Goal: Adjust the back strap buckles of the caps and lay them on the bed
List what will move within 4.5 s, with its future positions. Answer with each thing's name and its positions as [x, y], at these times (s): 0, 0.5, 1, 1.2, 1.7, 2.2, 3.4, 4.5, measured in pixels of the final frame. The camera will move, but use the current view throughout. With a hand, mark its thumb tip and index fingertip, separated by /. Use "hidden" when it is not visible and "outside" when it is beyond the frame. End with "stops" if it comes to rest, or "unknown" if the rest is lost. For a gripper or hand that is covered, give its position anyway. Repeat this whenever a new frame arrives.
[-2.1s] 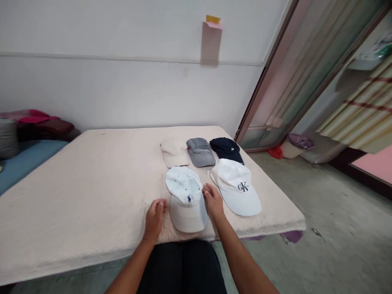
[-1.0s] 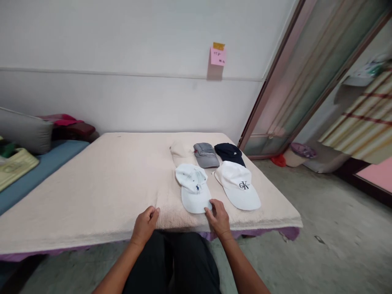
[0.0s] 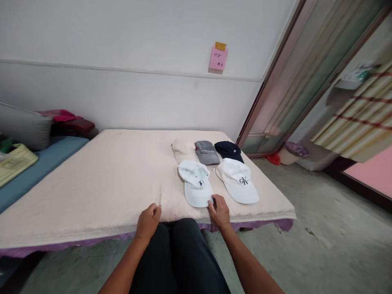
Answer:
pale blue cap with polo logo: [196, 182] [198, 183] [194, 180] [194, 180] [194, 180] [200, 181] [173, 222] [230, 281]
left hand: [160, 207]/[157, 216] [166, 204]/[166, 210] [155, 187]/[118, 156] [154, 192]/[116, 159] [158, 195]/[114, 160] [168, 212]/[165, 225] [143, 202]/[160, 204] [218, 255]/[219, 224]
right hand: [211, 201]/[211, 198] [215, 200]/[213, 197] [200, 171]/[216, 142] [202, 176]/[217, 146] [205, 182]/[223, 148] [196, 199]/[198, 207] [203, 240]/[192, 224] [238, 261]/[236, 241]

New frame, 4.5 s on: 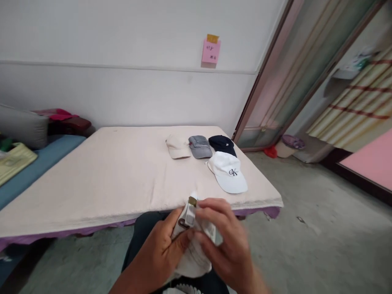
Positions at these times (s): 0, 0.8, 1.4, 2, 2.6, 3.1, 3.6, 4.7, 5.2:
pale blue cap with polo logo: [194, 249] [191, 271] [189, 284] [182, 288] [160, 261] [169, 233] [141, 225] hidden hidden
left hand: [188, 231]/[193, 207] [175, 253]/[187, 229] [178, 252]/[181, 257] [173, 252]/[174, 254] [141, 217]/[144, 208] [127, 242]/[142, 238] [116, 234]/[116, 230] unknown
right hand: [201, 233]/[197, 216] [214, 218]/[198, 223] [192, 228]/[193, 231] [181, 232]/[183, 233] [203, 226]/[184, 232] [186, 200]/[186, 189] [170, 194]/[167, 194] [172, 198]/[169, 199] [227, 194]/[231, 194]

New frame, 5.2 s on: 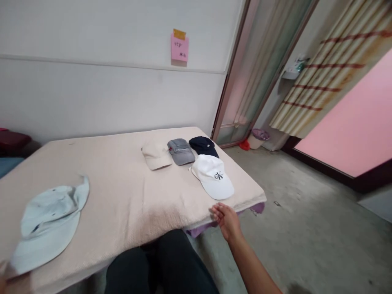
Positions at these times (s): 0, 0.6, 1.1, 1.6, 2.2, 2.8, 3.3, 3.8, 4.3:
white CK cap: [213, 176] [194, 186] [143, 225] [151, 289] outside outside outside outside [83, 225]
right hand: [217, 205]/[220, 204] [209, 214]/[213, 219] [160, 259]/[158, 260] [179, 243]/[179, 233] outside outside [201, 268]/[180, 288] [196, 232]/[181, 233] [171, 236]/[162, 236]

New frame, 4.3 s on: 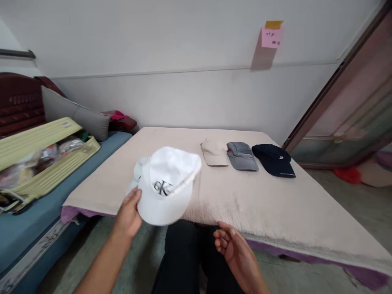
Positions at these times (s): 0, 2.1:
white CK cap: [167, 185] [146, 174]
beige cap: [214, 152] [208, 161]
left hand: [142, 189]/[142, 186] [152, 191]/[154, 191]
right hand: [230, 227]/[219, 223] [219, 176]/[219, 175]

